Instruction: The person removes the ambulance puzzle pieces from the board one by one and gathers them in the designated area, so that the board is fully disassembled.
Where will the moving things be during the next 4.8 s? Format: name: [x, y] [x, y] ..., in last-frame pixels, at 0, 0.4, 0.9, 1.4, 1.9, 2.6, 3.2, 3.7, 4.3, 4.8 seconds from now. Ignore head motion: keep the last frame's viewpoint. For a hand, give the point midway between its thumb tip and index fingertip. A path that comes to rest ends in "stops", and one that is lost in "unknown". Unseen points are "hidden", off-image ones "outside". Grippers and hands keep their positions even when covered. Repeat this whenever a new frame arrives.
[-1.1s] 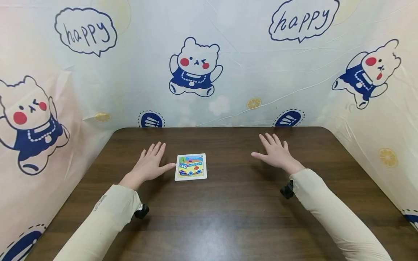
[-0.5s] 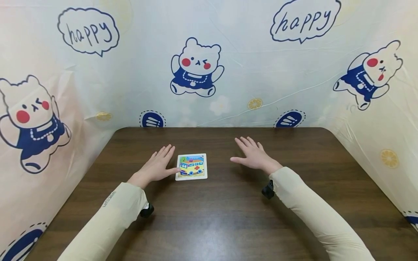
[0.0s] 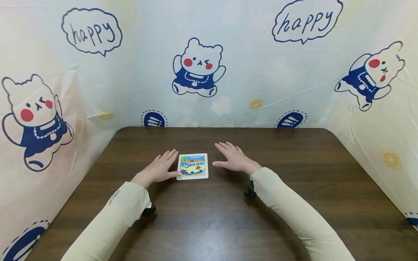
white ambulance puzzle board: [193, 167] [193, 167] [194, 166] [196, 166] [205, 169] [216, 176] stops
green corner puzzle piece: [185, 159] [185, 159] [185, 159] [188, 159] [196, 162] [207, 168] stops
blue puzzle piece with red siren: [193, 159] [193, 159] [194, 159] [196, 159] [204, 162] [215, 168] stops
blue and orange corner puzzle piece: [201, 159] [201, 159] [201, 159] [204, 159] [213, 162] [224, 168] stops
ambulance windshield puzzle piece: [185, 166] [185, 166] [185, 166] [188, 166] [196, 169] [207, 176] stops

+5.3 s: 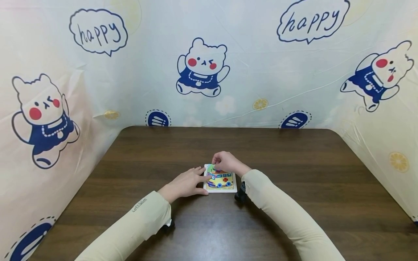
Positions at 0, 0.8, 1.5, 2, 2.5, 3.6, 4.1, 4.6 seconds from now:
green corner puzzle piece: [211, 169] [211, 168] [223, 160] [239, 160] [245, 168] stops
right hand: [207, 167] [208, 168] [220, 160] [235, 159] [242, 166] [240, 166] [228, 159] [217, 165]

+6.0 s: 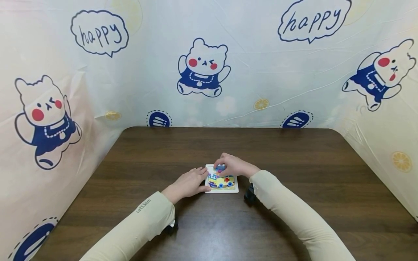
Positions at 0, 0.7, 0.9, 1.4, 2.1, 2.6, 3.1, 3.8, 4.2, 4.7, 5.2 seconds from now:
blue puzzle piece with red siren: [220, 168] [220, 168] [220, 167] [221, 168] [236, 163] [252, 160] [260, 166] stops
right hand: [210, 174] [210, 172] [213, 167] [216, 167] [231, 161] [248, 158] [256, 164] [255, 165] [255, 165] [250, 161] [233, 161]

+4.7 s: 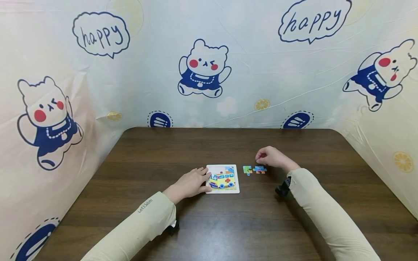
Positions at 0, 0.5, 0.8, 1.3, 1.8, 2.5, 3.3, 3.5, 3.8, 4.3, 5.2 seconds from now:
blue and orange corner puzzle piece: [230, 170] [230, 170] [230, 170] [231, 169] [231, 169] [232, 169] [232, 168] [232, 168] [231, 168] [230, 168] [247, 162]
right hand: [251, 162] [234, 161] [227, 166] [222, 173] [221, 176] [222, 176] [221, 175] [221, 174] [221, 170] [225, 167] [243, 159]

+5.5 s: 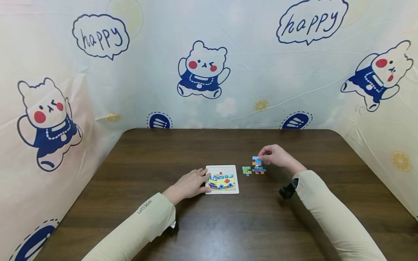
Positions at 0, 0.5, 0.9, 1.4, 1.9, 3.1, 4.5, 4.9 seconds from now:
blue and orange corner puzzle piece: [257, 161] [268, 164] [272, 168] [273, 170] [273, 170] hidden [273, 170] [273, 170]
right hand: [253, 158] [265, 161] [269, 166] [269, 167] [269, 167] [237, 165] [208, 179] [209, 178]

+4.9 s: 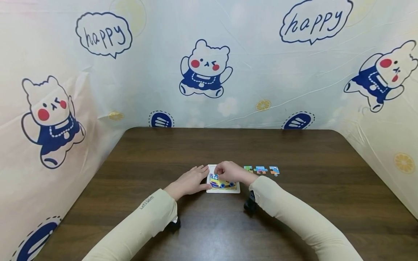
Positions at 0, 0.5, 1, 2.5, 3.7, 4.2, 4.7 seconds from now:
ambulance windshield puzzle piece: [215, 178] [214, 177] [215, 177] [244, 173] [251, 180] stops
right hand: [211, 177] [210, 174] [211, 175] [241, 170] [247, 177] [247, 176] [234, 167]

